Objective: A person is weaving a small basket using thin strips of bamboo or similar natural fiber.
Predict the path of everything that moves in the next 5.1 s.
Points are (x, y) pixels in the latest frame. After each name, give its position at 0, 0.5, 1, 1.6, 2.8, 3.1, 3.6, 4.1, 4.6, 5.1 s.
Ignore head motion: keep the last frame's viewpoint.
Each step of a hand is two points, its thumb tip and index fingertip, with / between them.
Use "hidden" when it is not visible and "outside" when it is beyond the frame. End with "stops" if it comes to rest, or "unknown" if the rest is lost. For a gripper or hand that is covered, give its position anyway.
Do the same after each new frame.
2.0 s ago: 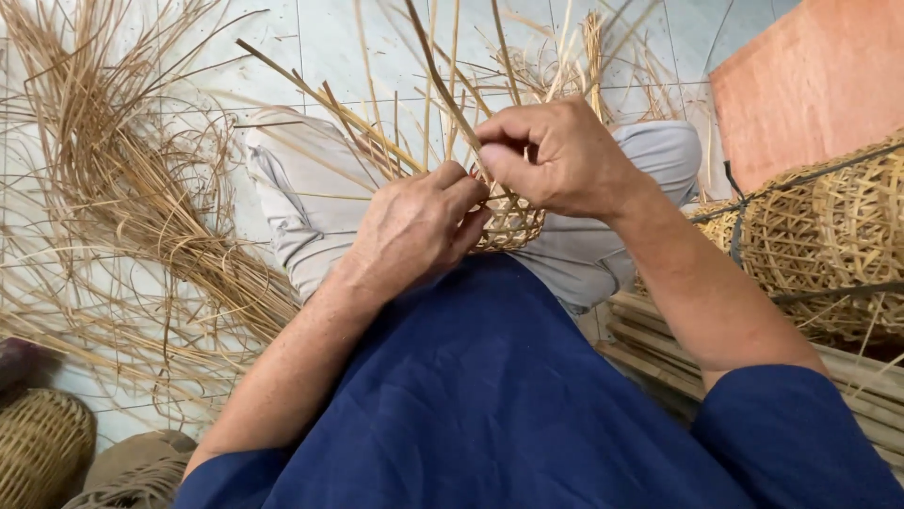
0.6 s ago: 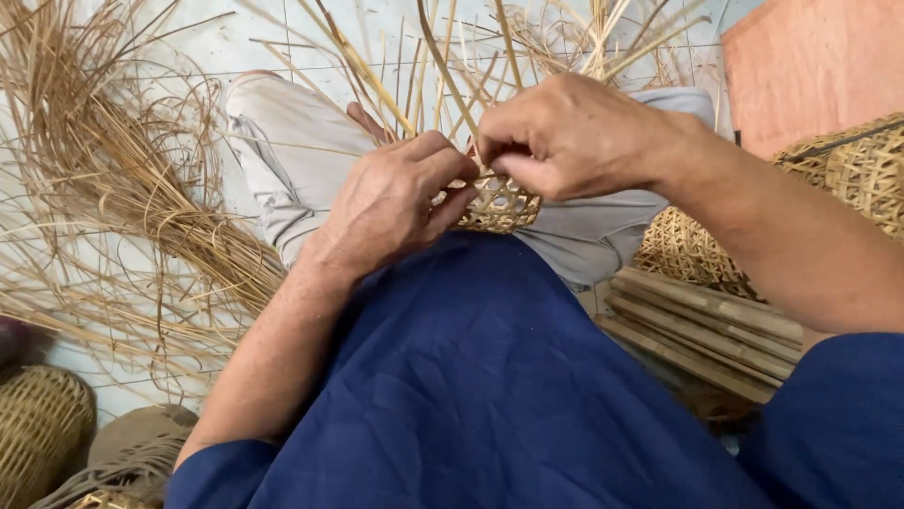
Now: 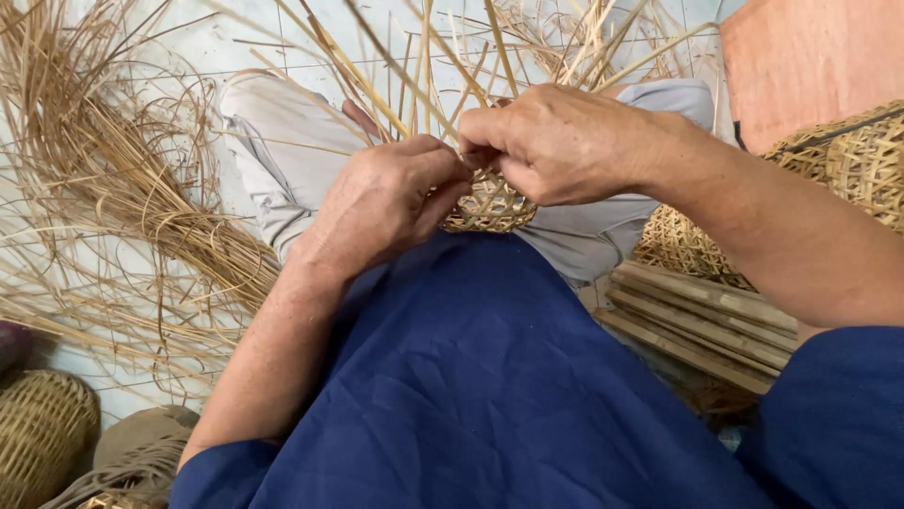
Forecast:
left hand: (457, 191)/(455, 187) (451, 179)/(444, 177) (458, 176)/(461, 167) (409, 165)/(431, 145) (397, 161)/(386, 144) (448, 170)/(399, 156) (377, 287)/(382, 274) unknown
right hand: (514, 160)/(492, 165) (513, 160)/(496, 157) (488, 169)/(493, 172) (474, 175)/(489, 188) (472, 189)/(490, 205) (473, 186)/(504, 199) (501, 168)/(488, 184) (489, 186)/(510, 196) (513, 181)/(518, 183) (514, 203)/(523, 190)

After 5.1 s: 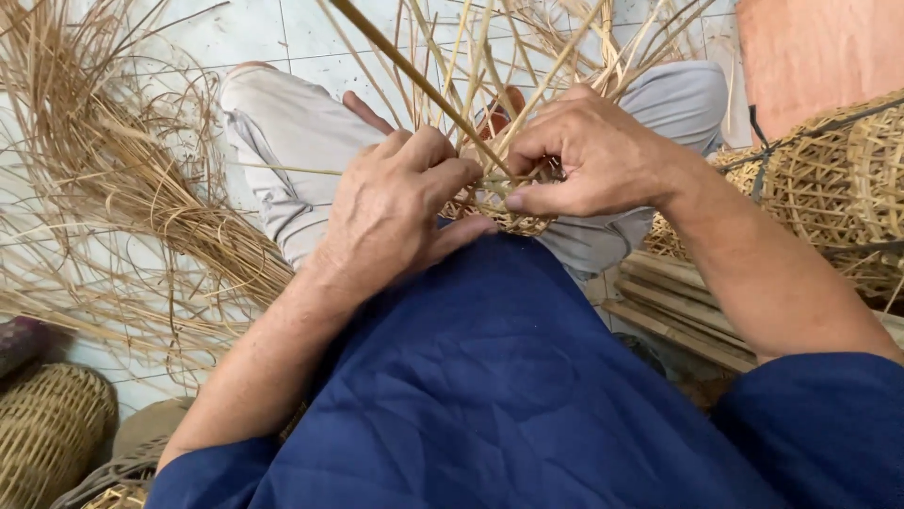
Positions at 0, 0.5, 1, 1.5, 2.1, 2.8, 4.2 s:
small partly woven bamboo basket: (494, 192) (497, 196) (503, 203) (508, 200) (514, 198) (517, 200) (526, 194)
left hand: (494, 216)/(476, 173) (484, 215)/(488, 188) (491, 176)/(491, 169) (491, 166)/(480, 170) (480, 167)/(475, 171) (505, 220)/(505, 177) (508, 214)/(496, 175)
right hand: (518, 204)/(527, 190) (512, 207)/(529, 191) (519, 214)/(522, 206) (521, 206)/(545, 205) (515, 192)/(536, 203) (542, 219)/(535, 200) (626, 185)/(646, 152)

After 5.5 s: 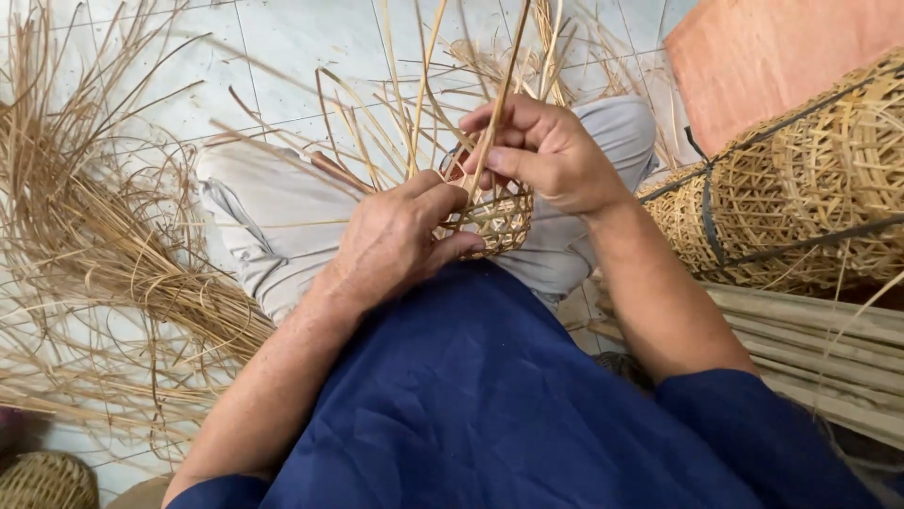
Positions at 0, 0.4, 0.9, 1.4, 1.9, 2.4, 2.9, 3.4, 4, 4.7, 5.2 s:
small partly woven bamboo basket: (484, 216) (483, 214) (484, 221) (489, 227) (488, 226) (486, 226) (488, 228) (492, 227) (495, 222) (481, 207) (487, 196)
left hand: (475, 239)/(462, 205) (477, 241)/(459, 206) (481, 244)/(461, 211) (485, 245)/(461, 216) (481, 248)/(470, 211) (462, 225)/(464, 205) (464, 226)/(461, 211) (468, 222)/(469, 207) (477, 245)/(485, 212) (461, 226)/(469, 179) (463, 219)/(459, 168)
right hand: (492, 157)/(466, 129) (546, 105)/(496, 72) (505, 175)/(480, 176) (514, 196)/(513, 204) (515, 192)/(496, 198) (505, 190)/(501, 184) (522, 191)/(488, 198) (509, 206)/(500, 203) (513, 164)/(497, 159) (509, 238)/(492, 169) (508, 225)/(525, 158)

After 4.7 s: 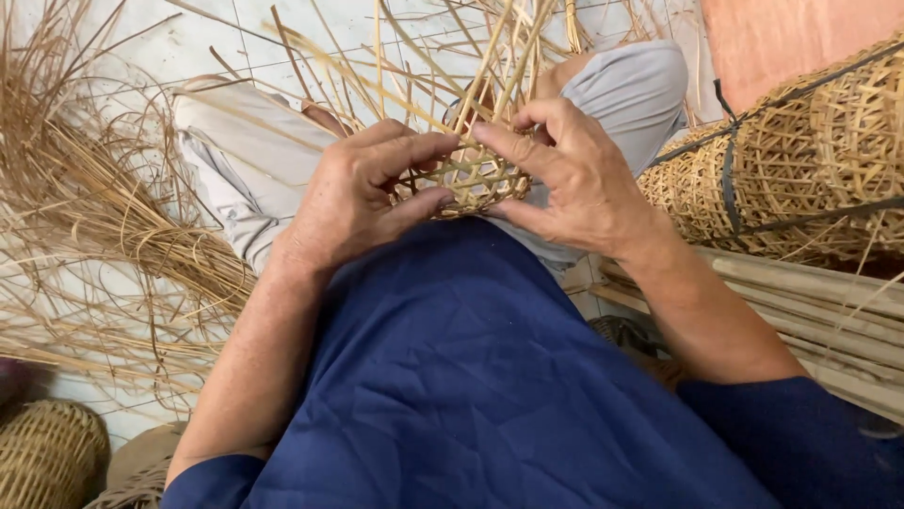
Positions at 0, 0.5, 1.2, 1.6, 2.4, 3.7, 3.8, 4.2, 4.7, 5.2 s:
small partly woven bamboo basket: (465, 174) (471, 162) (482, 195) (474, 182) (473, 174) (469, 180) (471, 180) (475, 179) (476, 174) (477, 187)
left hand: (443, 195)/(451, 143) (445, 188)/(440, 130) (446, 219)/(459, 170) (443, 198)/(457, 145) (438, 195)/(450, 138) (461, 210)/(455, 152) (462, 207)/(453, 152) (463, 207)/(449, 158) (415, 204)/(391, 189) (461, 144)/(434, 135)
right hand: (496, 208)/(477, 131) (496, 193)/(515, 119) (527, 218)/(523, 158) (513, 200)/(509, 154) (513, 191)/(515, 148) (487, 128)/(496, 133) (495, 140)/(506, 145) (516, 151)/(522, 149) (507, 161)/(511, 171) (486, 171)/(494, 173)

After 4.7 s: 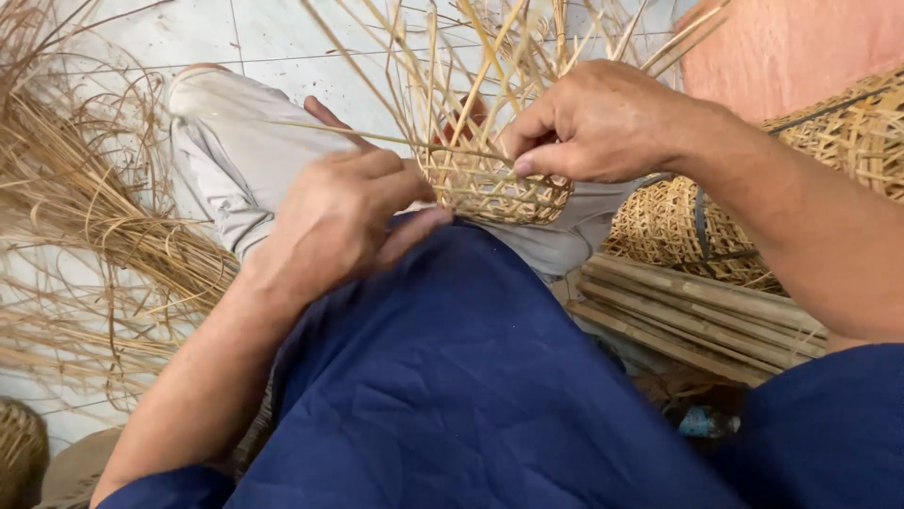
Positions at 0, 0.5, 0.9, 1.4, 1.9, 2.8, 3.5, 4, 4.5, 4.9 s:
small partly woven bamboo basket: (497, 180) (499, 191) (495, 194) (505, 187) (502, 186) (508, 187) (508, 183) (515, 186) (506, 185) (507, 184)
left hand: (441, 200)/(421, 184) (493, 147)/(468, 136) (453, 140)/(451, 138) (336, 212)/(290, 211) (373, 240)/(351, 127) (499, 207)/(488, 129) (495, 211)/(477, 147) (489, 205)/(489, 136) (488, 209)/(482, 158) (488, 212)/(488, 153)
right hand: (528, 170)/(530, 180) (507, 177)/(512, 180) (497, 184)/(503, 187) (513, 173)/(513, 180) (521, 183)/(519, 182) (532, 183)/(545, 180) (507, 171)/(554, 177) (514, 175)/(564, 176) (508, 166)/(511, 162) (503, 159)/(510, 157)

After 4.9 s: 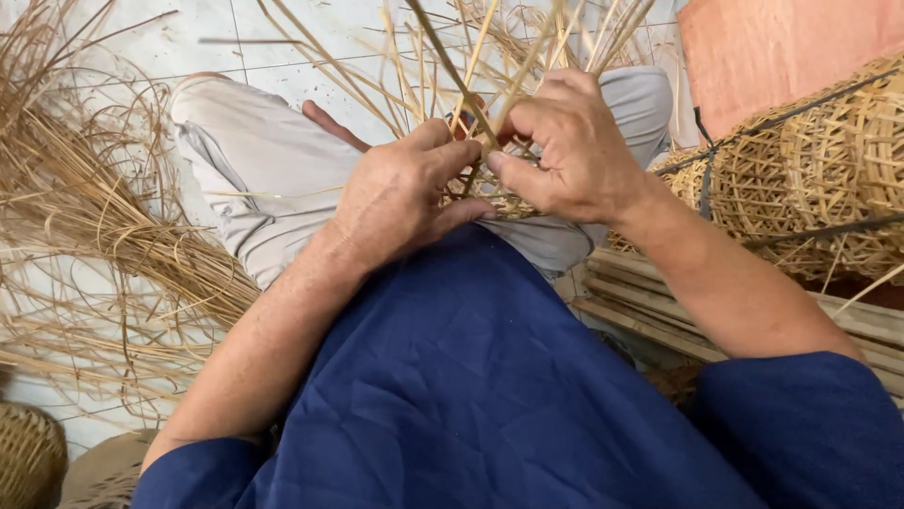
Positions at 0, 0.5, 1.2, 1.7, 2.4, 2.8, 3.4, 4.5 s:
left hand: (484, 210)/(481, 149) (490, 214)/(484, 151) (482, 211)/(478, 151) (492, 223)/(483, 157) (495, 229)/(480, 162) (498, 227)/(480, 159) (501, 223)/(479, 157) (469, 136)/(475, 124)
right hand: (496, 156)/(503, 153) (501, 103)/(507, 21) (500, 131)/(475, 137) (531, 149)/(518, 148) (537, 165)/(536, 179) (535, 199)/(535, 174) (524, 170)/(547, 180) (508, 176)/(507, 189)

